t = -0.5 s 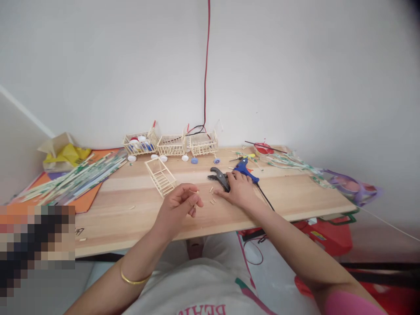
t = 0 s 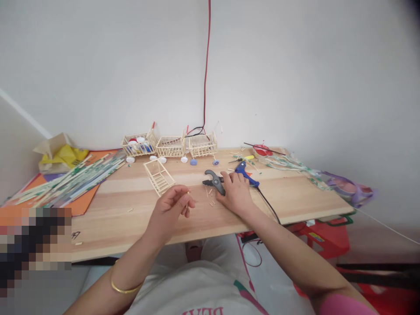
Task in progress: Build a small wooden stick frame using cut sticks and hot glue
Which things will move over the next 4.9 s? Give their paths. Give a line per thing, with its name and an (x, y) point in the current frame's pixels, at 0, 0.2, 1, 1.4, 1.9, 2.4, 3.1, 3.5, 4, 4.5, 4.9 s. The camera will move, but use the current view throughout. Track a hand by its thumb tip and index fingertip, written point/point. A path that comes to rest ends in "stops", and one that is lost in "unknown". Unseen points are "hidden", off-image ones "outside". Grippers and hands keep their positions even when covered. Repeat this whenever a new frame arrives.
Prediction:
black cutting pliers: (219, 184) (226, 178) (280, 186) stops
ladder-like wooden stick frame: (159, 178) (159, 178) (159, 178) (159, 178) (164, 182) (167, 185) (183, 193) stops
short wooden stick: (187, 198) (189, 203) (170, 188) (160, 177) (155, 163) (156, 168) (178, 174) (179, 173) (179, 173) (178, 173) hidden
left hand: (190, 197)/(189, 195) (192, 199)/(191, 198) (172, 189)/(172, 188) (161, 180)/(160, 181) (139, 166)/(145, 171) (151, 166)/(153, 173) (171, 171)/(171, 180) stops
right hand: (220, 191)/(223, 175) (226, 186)/(232, 171) (260, 168)/(261, 167) (167, 178)/(164, 179) (158, 161)/(157, 164) (161, 165)/(163, 169) (179, 171)/(182, 172) (179, 169)/(181, 174) stops

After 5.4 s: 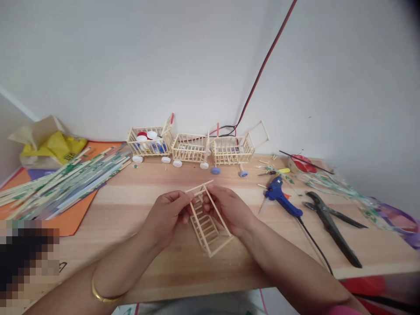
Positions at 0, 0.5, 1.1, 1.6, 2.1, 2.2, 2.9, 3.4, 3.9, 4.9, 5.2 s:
blue hot glue gun: (279, 195) (279, 195) (279, 195) (279, 195) (279, 195) (279, 195) (279, 195) (279, 195) (279, 195) (281, 193) (283, 188)
short wooden stick: hidden hidden hidden hidden hidden (189, 181) (202, 194) (203, 193) (205, 193) (205, 187) (208, 193)
left hand: (195, 194)/(192, 207) (196, 195)/(193, 210) (194, 195)/(194, 206) (184, 190)/(184, 202) (188, 189)/(190, 184) (191, 185)/(194, 180) (204, 194)/(202, 191) (199, 190)/(198, 193) (202, 191)/(202, 194) (204, 190)/(205, 187) (207, 195)/(207, 197)
right hand: (207, 185)/(207, 196) (202, 190)/(205, 198) (204, 190)/(206, 197) (247, 204)/(247, 202) (266, 194)/(261, 188) (245, 193)/(239, 194) (226, 197)/(226, 203) (208, 201)/(213, 206) (208, 201)/(213, 204) (283, 205)/(280, 192) (272, 201)/(265, 203)

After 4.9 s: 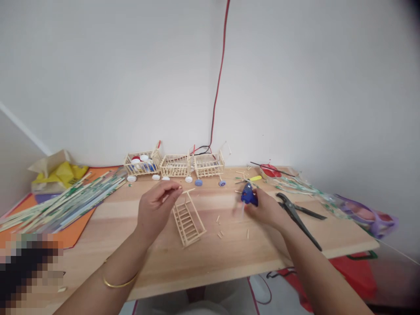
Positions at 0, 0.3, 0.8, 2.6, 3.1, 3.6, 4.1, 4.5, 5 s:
blue hot glue gun: (249, 195) (239, 186) (271, 184) (233, 194) (223, 192) (218, 194) stops
short wooden stick: (180, 188) (183, 192) (180, 188) (148, 226) (183, 187) (183, 189) (183, 190) (182, 190) (176, 184)
left hand: (179, 190)/(180, 188) (182, 193)/(182, 195) (179, 192)/(179, 192) (146, 229)/(149, 231) (183, 188)/(183, 188) (183, 191)/(183, 190) (183, 191)/(183, 191) (182, 192)/(183, 191) (179, 187)/(176, 187)
right hand: (252, 204)/(249, 195) (231, 196)/(230, 200) (261, 196)/(267, 197) (222, 214)/(226, 208) (212, 212)/(218, 207) (207, 211)/(215, 208) (205, 212)/(218, 209) (205, 211)/(214, 208) (206, 211)/(213, 206)

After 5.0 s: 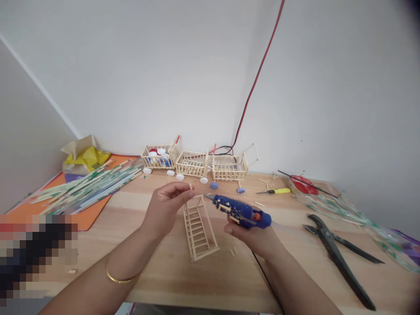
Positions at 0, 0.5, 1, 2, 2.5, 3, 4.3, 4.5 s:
blue hot glue gun: (241, 211) (234, 219) (234, 218) (243, 205) hidden hidden (238, 209) (238, 209)
short wooden stick: (192, 188) (187, 190) (188, 192) (188, 194) (200, 208) (210, 202) (200, 207) (200, 208)
left hand: (195, 193)/(191, 191) (187, 188)/(188, 189) (188, 190)/(189, 191) (189, 195)/(183, 190) (203, 222)/(196, 201) (188, 194)/(181, 206) (199, 216)/(194, 223) (199, 215)/(194, 223)
right hand: (222, 225)/(231, 221) (213, 236)/(220, 226) (214, 234)/(219, 226) (247, 218)/(250, 210) (209, 219)/(193, 216) (215, 200)/(212, 201) (204, 204)/(204, 210) (204, 203)/(204, 211)

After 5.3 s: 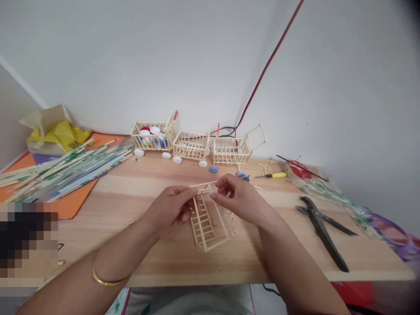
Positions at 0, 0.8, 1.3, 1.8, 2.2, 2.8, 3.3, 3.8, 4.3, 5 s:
left hand: (200, 189)/(198, 203) (200, 187)/(203, 201) (201, 193)/(200, 196) (202, 195)/(202, 199) (202, 197)/(201, 200) (202, 198)/(202, 199) (203, 198)/(201, 203) (202, 197)/(202, 203) (203, 201)/(198, 204) (204, 205)/(203, 203)
right hand: (213, 194)/(218, 190) (200, 190)/(200, 197) (202, 186)/(204, 193) (200, 187)/(201, 192) (200, 187)/(201, 193) (202, 186)/(201, 191) (202, 187)/(202, 192) (202, 187)/(204, 192) stops

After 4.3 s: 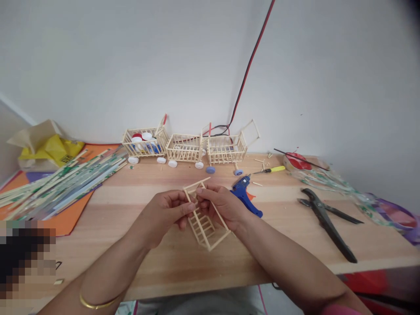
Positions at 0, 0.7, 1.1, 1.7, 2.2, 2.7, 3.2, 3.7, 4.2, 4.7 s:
left hand: (198, 206)/(195, 209) (200, 209)/(200, 207) (197, 220)/(201, 206) (191, 191)/(190, 204) (195, 193)/(190, 205) (192, 196)/(196, 200) (195, 195)/(194, 202) (194, 195)/(190, 204) stops
right hand: (197, 190)/(203, 198) (196, 192)/(202, 198) (197, 191)/(202, 197) (195, 191)/(203, 197) (196, 191)/(202, 199) (197, 192)/(203, 199) (195, 192)/(199, 199) (200, 189)/(205, 197) (200, 188)/(207, 197) (208, 178)/(205, 188)

